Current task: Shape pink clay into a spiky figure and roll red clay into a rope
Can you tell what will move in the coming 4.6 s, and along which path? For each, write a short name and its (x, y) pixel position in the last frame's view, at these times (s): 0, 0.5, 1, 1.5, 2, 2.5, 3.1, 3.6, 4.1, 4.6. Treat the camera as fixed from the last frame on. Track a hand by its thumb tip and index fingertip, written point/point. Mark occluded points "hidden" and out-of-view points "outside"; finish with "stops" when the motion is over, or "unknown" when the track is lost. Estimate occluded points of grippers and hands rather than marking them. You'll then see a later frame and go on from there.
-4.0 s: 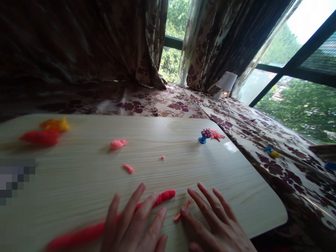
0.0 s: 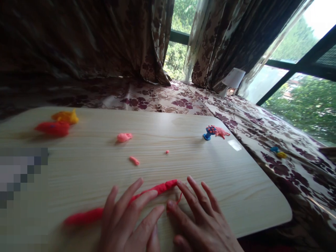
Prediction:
thin pink clay strand: (176, 204) (178, 215) (176, 208) (174, 200) (177, 205) (177, 202) (176, 192) (157, 142) (150, 150) (151, 151)
right hand: (178, 237)/(172, 207) (179, 236)/(168, 220) (192, 222)/(182, 201) (182, 221)/(175, 203) (198, 199)/(184, 190) (192, 194)/(187, 200) (183, 192)/(176, 196) (162, 139)/(156, 146) (155, 148)/(152, 153) (165, 136)/(162, 138)

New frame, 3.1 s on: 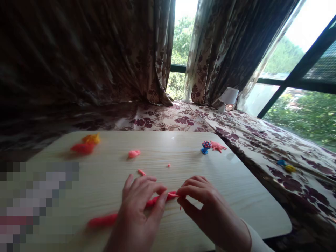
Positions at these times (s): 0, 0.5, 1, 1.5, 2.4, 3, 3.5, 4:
thin pink clay strand: (174, 195) (159, 156) (154, 163) (155, 164) (158, 159) stops
left hand: (163, 193)/(165, 191) (160, 149)/(163, 158) (157, 159)/(156, 167) (155, 163)/(155, 169) (157, 160)/(162, 161) (155, 158)/(158, 162) (155, 159)/(157, 163) (157, 161)/(157, 167)
right hand: (179, 196)/(174, 199) (162, 154)/(158, 159) (158, 161)/(156, 166) (165, 151)/(163, 153) (160, 153)/(159, 156) (170, 154)/(165, 154) (168, 161)/(167, 166) (159, 158)/(157, 159)

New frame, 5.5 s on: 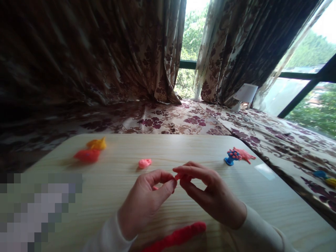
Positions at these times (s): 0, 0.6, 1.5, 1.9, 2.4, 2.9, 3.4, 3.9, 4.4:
thin pink clay strand: (177, 178) (177, 180) (168, 171) (172, 175) (173, 177) (173, 179) (174, 179) (175, 181) (168, 179)
left hand: (177, 181)/(175, 191) (176, 180)/(177, 190) (163, 171)/(167, 174) (167, 174)/(168, 180) (169, 176)/(169, 185) (171, 179)/(173, 184) (173, 179)/(176, 183) (177, 181)/(176, 191) (170, 173)/(170, 179)
right hand: (183, 181)/(171, 173) (180, 182)/(175, 176) (182, 178)/(175, 169) (179, 182)/(176, 172) (177, 182)/(176, 182) (178, 184)/(175, 185) (179, 181)/(175, 184) (180, 183)/(175, 187) (186, 178)/(181, 177)

